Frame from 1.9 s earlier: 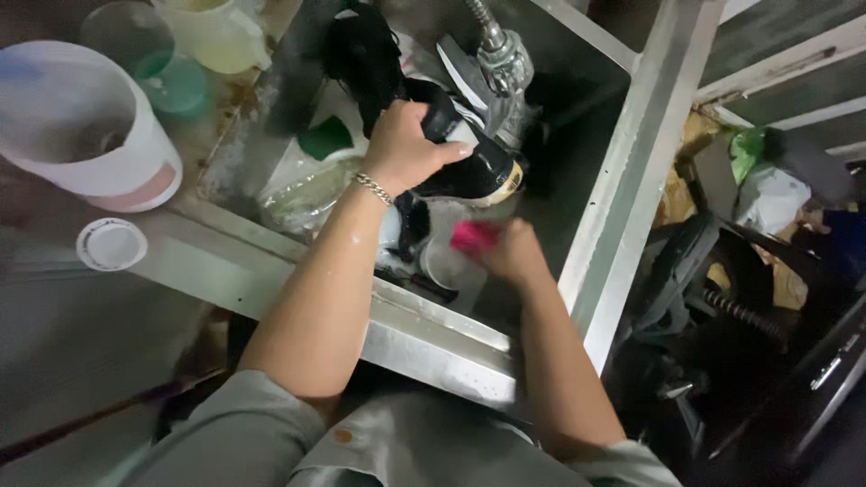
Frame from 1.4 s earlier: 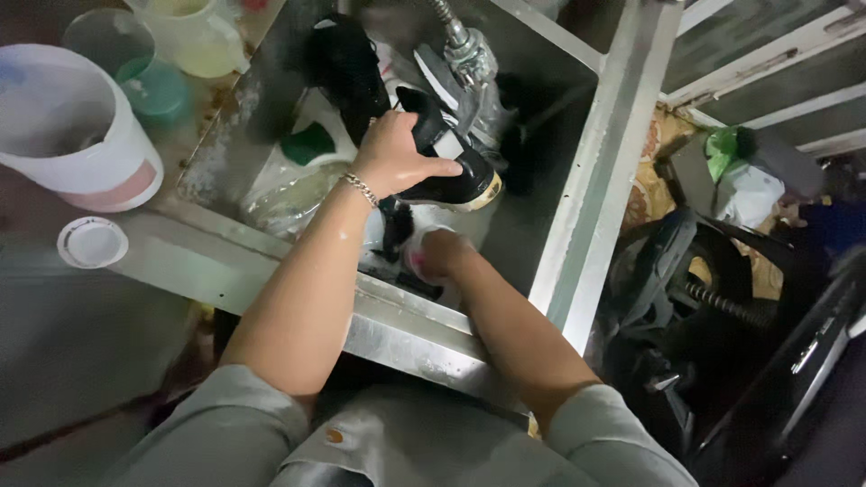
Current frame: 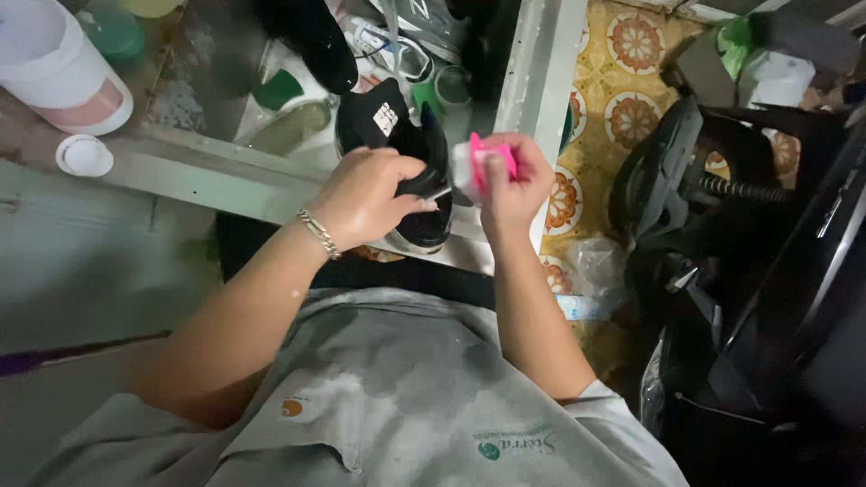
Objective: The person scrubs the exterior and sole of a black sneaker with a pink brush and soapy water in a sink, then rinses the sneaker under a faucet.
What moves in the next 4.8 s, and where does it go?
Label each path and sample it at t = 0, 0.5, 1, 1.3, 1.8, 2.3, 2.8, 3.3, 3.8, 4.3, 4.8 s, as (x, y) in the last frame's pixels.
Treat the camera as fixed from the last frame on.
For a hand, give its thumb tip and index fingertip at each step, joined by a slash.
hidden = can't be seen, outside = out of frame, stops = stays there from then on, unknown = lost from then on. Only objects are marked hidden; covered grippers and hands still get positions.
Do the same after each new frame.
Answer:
pink scrub brush: (484, 164) (478, 176) (458, 199) (453, 201) (437, 208) (477, 173) (455, 199) (429, 227) (449, 187) (472, 166) (470, 167)
left hand: (425, 207)/(415, 193) (411, 205)/(420, 183) (415, 211)/(409, 212) (415, 211)/(405, 210) (411, 203)/(407, 210) (404, 212)/(399, 216) (415, 213)/(408, 216) (405, 209)/(407, 208) (410, 209)/(400, 214) stops
right hand: (483, 146)/(476, 146) (455, 168)/(479, 171) (432, 192)/(454, 192) (425, 193)/(449, 192) (418, 194)/(450, 191) (447, 170)/(478, 168) (425, 191)/(454, 193) (425, 197)/(448, 202) (425, 180)/(455, 180) (443, 162)/(468, 166) (438, 167)/(460, 176)

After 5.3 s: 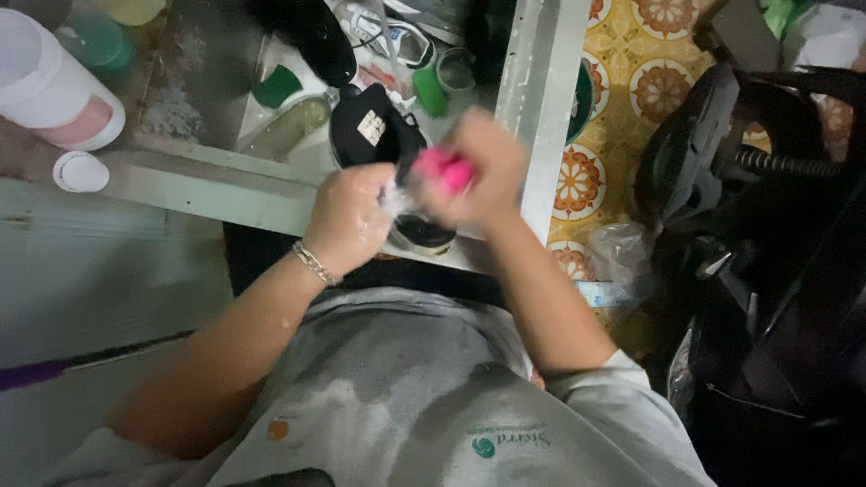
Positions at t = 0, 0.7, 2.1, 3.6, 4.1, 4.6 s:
black sneaker with cream sole: (392, 157) (398, 51) (331, 115) (374, 165) (378, 171) (387, 169)
pink scrub brush: (441, 172) (495, 83) (402, 176) (393, 199) (417, 180) (436, 166)
left hand: (401, 196)/(392, 202) (380, 26)/(380, 39) (305, 98)/(301, 108) (394, 192)/(384, 206) (403, 194)/(396, 195) (410, 203)/(398, 201)
right hand: (419, 175)/(443, 169) (531, 47)/(512, 66) (412, 169)/(414, 169) (383, 213)/(402, 178) (398, 207)/(413, 173) (412, 192)/(428, 161)

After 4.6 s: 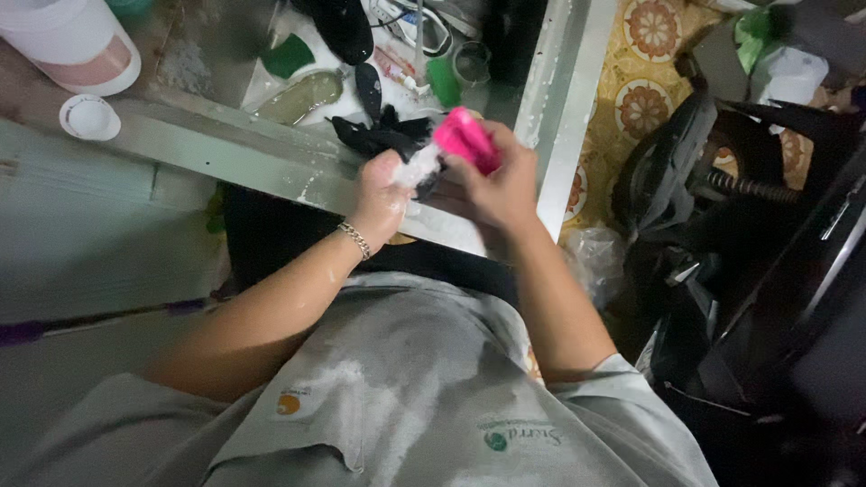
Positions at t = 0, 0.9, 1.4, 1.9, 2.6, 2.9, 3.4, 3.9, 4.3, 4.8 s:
pink scrub brush: (465, 141) (439, 168) (468, 149) (474, 149) (435, 168) (432, 173) (457, 161) (482, 148) (428, 178) (465, 150)
left hand: (422, 180)/(411, 176) (417, 185)/(414, 165) (421, 171)/(415, 172) (419, 167)/(417, 161) (410, 176)/(408, 176) (405, 175)/(401, 178) (417, 184)/(411, 174) (412, 185)/(410, 179) (406, 176)/(405, 185) (412, 176)/(410, 173)
right hand: (439, 164)/(458, 135) (422, 186)/(445, 155) (444, 179)/(462, 148) (443, 184)/(457, 150) (421, 185)/(440, 152) (422, 187)/(440, 155) (438, 181)/(457, 153) (446, 173)/(466, 147) (421, 189)/(438, 161) (441, 176)/(461, 149)

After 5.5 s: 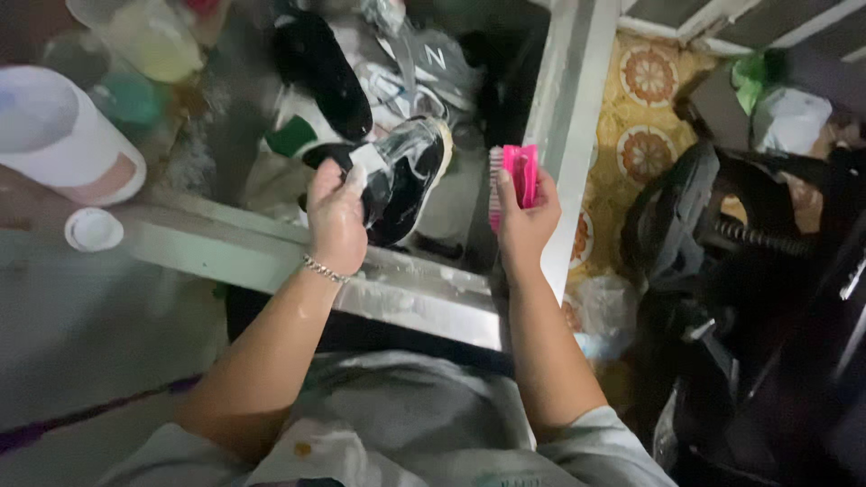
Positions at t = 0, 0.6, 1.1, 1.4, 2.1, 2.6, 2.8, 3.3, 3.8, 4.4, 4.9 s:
black sneaker with cream sole: (399, 176) (419, 81) (427, 83) (423, 99) (423, 105) (417, 116) (407, 128) (379, 187) (387, 195) (389, 205) (388, 218)
pink scrub brush: (514, 185) (495, 170) (503, 164) (473, 171) (433, 225) (436, 216) (477, 220) (467, 228) (449, 232) (466, 224) (454, 230)
left hand: (365, 158)/(364, 145) (399, 66)/(399, 55) (404, 65)/(406, 59) (393, 80)/(391, 86) (426, 98)/(395, 66) (426, 116)/(396, 73) (408, 135)/(384, 86) (408, 226)/(393, 167) (410, 242)/(410, 188) (407, 253)/(402, 196) (401, 262)/(392, 201)
right hand: (503, 172)/(521, 166) (482, 150)/(501, 142) (485, 133)/(501, 127) (457, 166)/(473, 146) (419, 218)/(439, 215) (419, 217)/(436, 221) (443, 221)/(470, 211) (435, 248)/(460, 219) (427, 258)/(454, 233) (432, 254)/(455, 232) (425, 259)/(445, 239)

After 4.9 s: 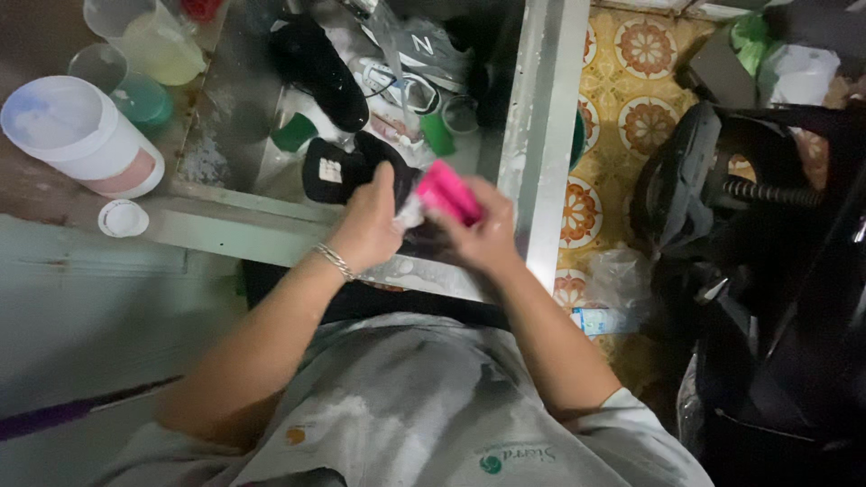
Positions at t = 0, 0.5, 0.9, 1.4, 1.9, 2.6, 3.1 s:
black sneaker with cream sole: (382, 183) (388, 193) (377, 189) (351, 146) (401, 83) (398, 71) (392, 66)
pink scrub brush: (448, 195) (444, 213) (423, 225) (440, 187) stops
left hand: (397, 223)/(384, 167) (399, 233)/(385, 181) (399, 234)/(376, 185) (360, 147)/(291, 114) (406, 81)/(362, 49) (386, 42)/(369, 25) (350, 49)/(355, 61)
right hand: (417, 215)/(434, 194) (416, 229)/(434, 209) (410, 230)/(427, 205) (431, 193)/(447, 162) (453, 84)/(419, 120) (458, 35)/(409, 87) (382, 58)/(420, 44)

